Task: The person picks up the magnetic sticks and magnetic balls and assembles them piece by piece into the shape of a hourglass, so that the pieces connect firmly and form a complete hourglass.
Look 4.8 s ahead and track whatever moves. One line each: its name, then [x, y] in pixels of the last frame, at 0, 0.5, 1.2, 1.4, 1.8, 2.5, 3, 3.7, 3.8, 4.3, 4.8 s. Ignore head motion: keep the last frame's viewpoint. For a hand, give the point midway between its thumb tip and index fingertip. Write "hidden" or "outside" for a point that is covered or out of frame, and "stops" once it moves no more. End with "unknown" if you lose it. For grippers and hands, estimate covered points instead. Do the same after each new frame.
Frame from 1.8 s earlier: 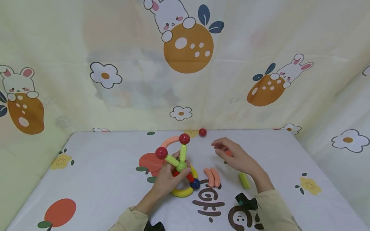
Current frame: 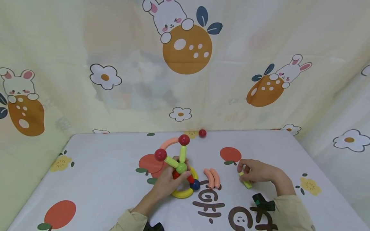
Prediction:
light green straight magnetic stick: [246, 181] [243, 177] [230, 167] [226, 166] [220, 161] [210, 158] [198, 159] [188, 160] [187, 161] [184, 161] [184, 161]
right hand: [243, 174] [240, 170] [232, 162] [229, 161] [224, 158] [215, 157] [204, 159] [195, 159] [194, 160] [191, 159] [190, 159]

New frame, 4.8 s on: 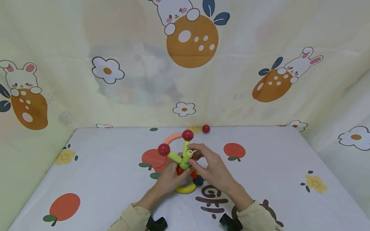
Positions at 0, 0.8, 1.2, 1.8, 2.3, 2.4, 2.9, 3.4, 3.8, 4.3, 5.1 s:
right hand: [194, 154] [204, 147] [211, 142] [215, 132] [216, 124] [215, 124] [213, 125] [210, 129] [210, 130] stops

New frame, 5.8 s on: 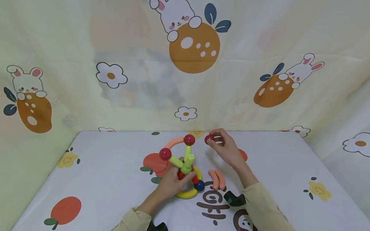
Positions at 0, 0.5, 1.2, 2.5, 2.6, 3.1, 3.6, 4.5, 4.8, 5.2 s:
red magnetic ball: [209, 140] [209, 143] [207, 143] [196, 152] stops
left hand: [200, 167] [200, 167] [200, 167] [200, 167] [200, 167] [200, 167] [200, 165] [199, 159] stops
right hand: [214, 136] [213, 140] [212, 141] [203, 151] [206, 151] [212, 155] [220, 170] stops

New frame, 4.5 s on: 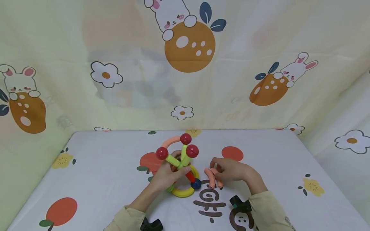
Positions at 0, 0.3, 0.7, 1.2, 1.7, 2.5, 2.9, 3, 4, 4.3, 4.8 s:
pink curved magnetic stick: [218, 177] [219, 176] [220, 173] [219, 167] [215, 158] [211, 149] [206, 146] [205, 146] [200, 145] [200, 143] [196, 142]
right hand: [217, 171] [217, 172] [217, 169] [216, 163] [214, 154] [212, 143] [207, 141] [205, 141] [206, 139] [207, 142] [205, 145]

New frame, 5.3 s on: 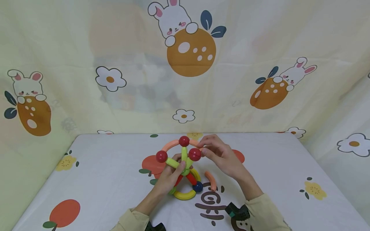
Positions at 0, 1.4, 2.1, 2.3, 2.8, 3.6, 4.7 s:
red magnetic ball: [195, 154] [199, 157] [203, 152] stops
pink curved magnetic stick: [212, 180] [212, 180] [212, 180] [212, 180] [212, 180] [213, 180] [212, 168]
right hand: [205, 149] [205, 150] [209, 147] [207, 149] [210, 147] [215, 177] [215, 168]

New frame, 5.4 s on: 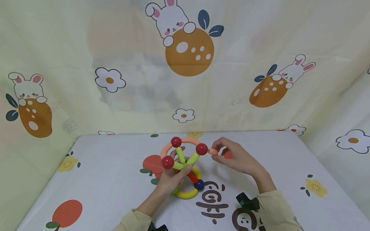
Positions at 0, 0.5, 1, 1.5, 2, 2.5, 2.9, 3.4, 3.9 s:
pink curved magnetic stick: [214, 153] [216, 149] [217, 148] [212, 153] [208, 156] [203, 159] [199, 162] [194, 166] [190, 167]
left hand: [195, 154] [195, 154] [194, 153] [194, 153] [192, 158] [193, 161] [194, 162] stops
right hand: [217, 154] [220, 151] [220, 150] [216, 155] [212, 157] [209, 159] [204, 163] [198, 166] [198, 168]

